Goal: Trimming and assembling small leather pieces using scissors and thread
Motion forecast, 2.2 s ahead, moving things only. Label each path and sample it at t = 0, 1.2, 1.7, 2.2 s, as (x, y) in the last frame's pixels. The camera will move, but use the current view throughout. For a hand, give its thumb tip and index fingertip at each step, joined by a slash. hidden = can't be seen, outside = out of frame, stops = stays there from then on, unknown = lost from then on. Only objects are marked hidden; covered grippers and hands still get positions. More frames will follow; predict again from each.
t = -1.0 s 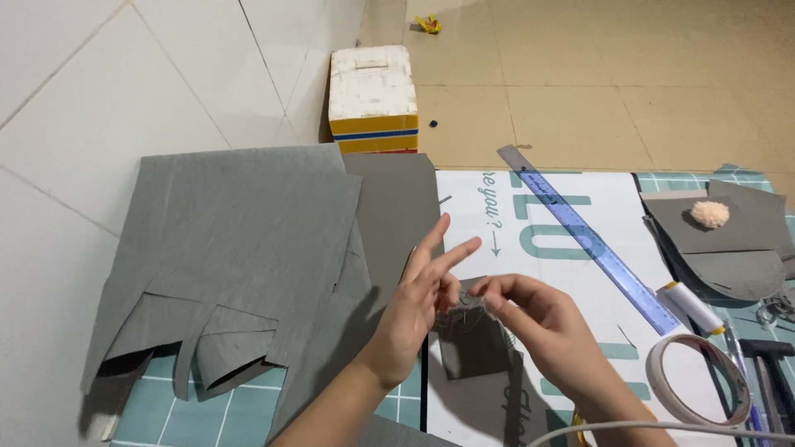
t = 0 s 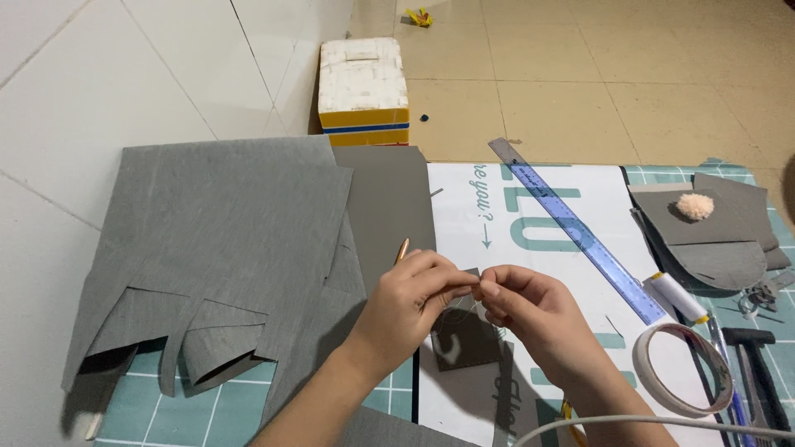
thin white thread: (468, 298) (481, 274) (477, 274) (550, 278)
left hand: (461, 285)/(475, 281) (479, 286)/(481, 280) (484, 288)/(483, 283) (492, 307)/(497, 303)
right hand: (484, 285)/(480, 297) (490, 280)/(488, 280) (486, 287)/(480, 277) (663, 210)/(651, 215)

